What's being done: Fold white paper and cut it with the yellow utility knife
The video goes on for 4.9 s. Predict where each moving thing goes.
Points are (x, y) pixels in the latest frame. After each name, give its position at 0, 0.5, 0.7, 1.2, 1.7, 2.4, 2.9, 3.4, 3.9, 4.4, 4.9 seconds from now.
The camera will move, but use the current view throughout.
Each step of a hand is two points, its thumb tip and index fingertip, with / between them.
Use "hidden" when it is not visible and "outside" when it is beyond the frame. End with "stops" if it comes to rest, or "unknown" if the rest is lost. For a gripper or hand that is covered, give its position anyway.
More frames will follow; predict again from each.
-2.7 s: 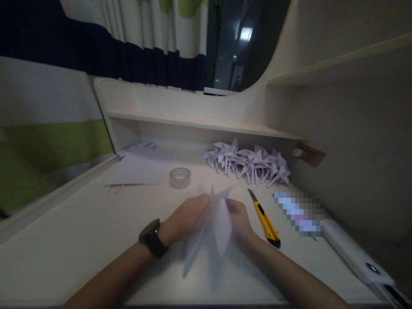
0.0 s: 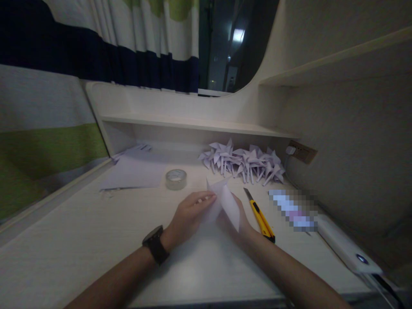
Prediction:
white paper pinwheel: (222, 202) (217, 204) (217, 206) (219, 208) (224, 195) (209, 175) (215, 173) (210, 172) (208, 174) (205, 171) (216, 171)
left hand: (205, 208)/(219, 199) (205, 202)/(210, 200) (205, 202)/(207, 202) (206, 205)/(206, 200) (208, 210)/(212, 205) (206, 199)/(207, 199) (211, 205)/(212, 206) (207, 202)/(210, 201) (206, 204)/(210, 203) (207, 204)/(210, 204) (211, 208)/(211, 212)
right hand: (222, 196)/(220, 200) (216, 204)/(218, 206) (213, 206)/(215, 206) (215, 206)/(215, 206) (225, 194)/(225, 196) (223, 192)/(220, 186) (214, 202)/(209, 188) (216, 200)/(215, 187) (202, 216)/(197, 197) (210, 206)/(203, 197) (213, 202)/(211, 205)

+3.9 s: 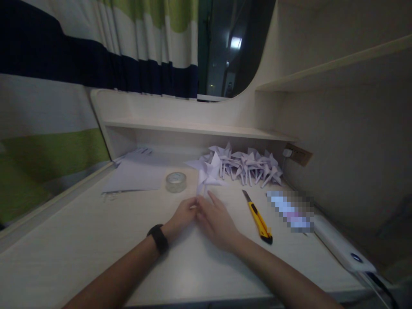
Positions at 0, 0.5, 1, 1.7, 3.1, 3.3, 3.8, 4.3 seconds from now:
white paper pinwheel: (207, 176) (204, 174) (214, 173) (212, 180) (201, 160) (200, 158) (194, 152) (224, 159)
left hand: (205, 206)/(209, 205) (206, 206)/(209, 205) (210, 209)/(210, 213) (190, 185)/(191, 187) (205, 210)/(197, 217) (205, 211)/(196, 217) (206, 211)/(198, 218) (207, 212)/(199, 220)
right hand: (201, 217)/(197, 198) (209, 208)/(203, 198) (212, 203)/(210, 206) (212, 202)/(212, 209) (201, 172)/(201, 176) (204, 173)/(204, 176) (198, 169)/(199, 174) (225, 175)/(223, 175)

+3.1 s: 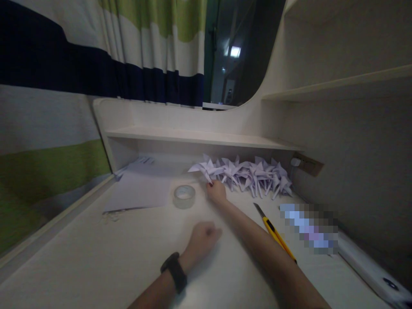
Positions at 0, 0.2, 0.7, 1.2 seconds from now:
white paper pinwheel: (208, 171) (208, 169) (201, 164) (233, 170)
right hand: (208, 184)/(208, 187) (212, 185)/(212, 188) (207, 182)/(208, 187) (234, 187)/(232, 187)

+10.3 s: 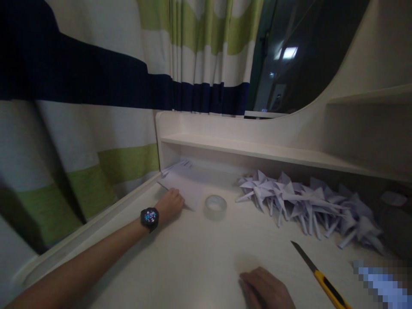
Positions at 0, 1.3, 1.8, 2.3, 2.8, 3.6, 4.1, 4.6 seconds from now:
white paper sheet: (182, 186) (181, 190) (182, 188) (182, 232) (222, 294) (250, 247) (251, 251) (251, 252)
left hand: (180, 203)/(180, 204) (181, 204)/(181, 205) (174, 197)/(173, 201) (177, 278)/(181, 279) outside (231, 231)/(233, 232) (229, 238)/(233, 239) (229, 238)/(233, 237)

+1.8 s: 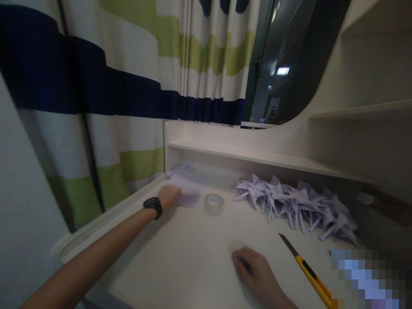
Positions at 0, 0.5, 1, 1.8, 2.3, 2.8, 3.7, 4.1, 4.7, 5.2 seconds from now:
white paper sheet: (185, 187) (186, 218) (218, 269) (242, 234) (243, 237) (243, 238) (240, 236) (235, 231) (234, 268) (244, 268)
left hand: (178, 194)/(177, 198) (182, 254)/(185, 256) outside/(219, 304) (226, 219)/(228, 223) (225, 225)/(228, 228) (225, 226)/(228, 227) (219, 206)/(219, 202) (220, 207)/(220, 209) (232, 228)/(229, 227) (229, 220)/(226, 213)
right hand: (237, 259)/(232, 263) (228, 242)/(223, 256) (242, 262)/(240, 258) (261, 240)/(255, 230) (264, 244)/(257, 234) (263, 252)/(256, 237) (262, 240)/(259, 226) (255, 240)/(253, 227) (248, 245)/(245, 225) (251, 243)/(255, 225)

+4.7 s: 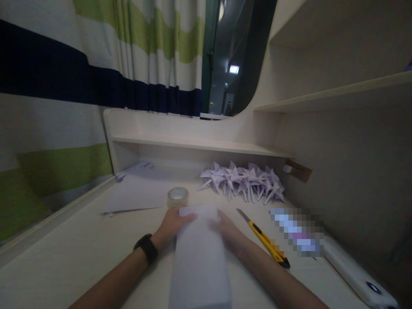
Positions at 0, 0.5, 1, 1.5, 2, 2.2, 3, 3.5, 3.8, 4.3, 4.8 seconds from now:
white paper sheet: (200, 251) (209, 246) (213, 251) (213, 252) (211, 256) (211, 256) (212, 256) (212, 256) (211, 255) (207, 252) (214, 250)
left hand: (196, 215)/(193, 215) (192, 208)/(190, 203) (193, 209)/(192, 207) (194, 211)/(192, 208) (195, 212)/(194, 209) (195, 212)/(194, 210) (195, 212)/(195, 210) (195, 211)/(196, 213) (194, 211)/(195, 212) (192, 208)/(190, 208) (194, 210)/(194, 208)
right hand: (211, 225)/(209, 209) (213, 223)/(217, 207) (215, 220)/(218, 207) (217, 216)/(221, 202) (219, 212)/(221, 211) (220, 211)/(221, 211) (219, 211)/(221, 211) (219, 211)/(222, 211) (221, 208)/(223, 208) (218, 213)/(219, 218) (223, 209)/(223, 216)

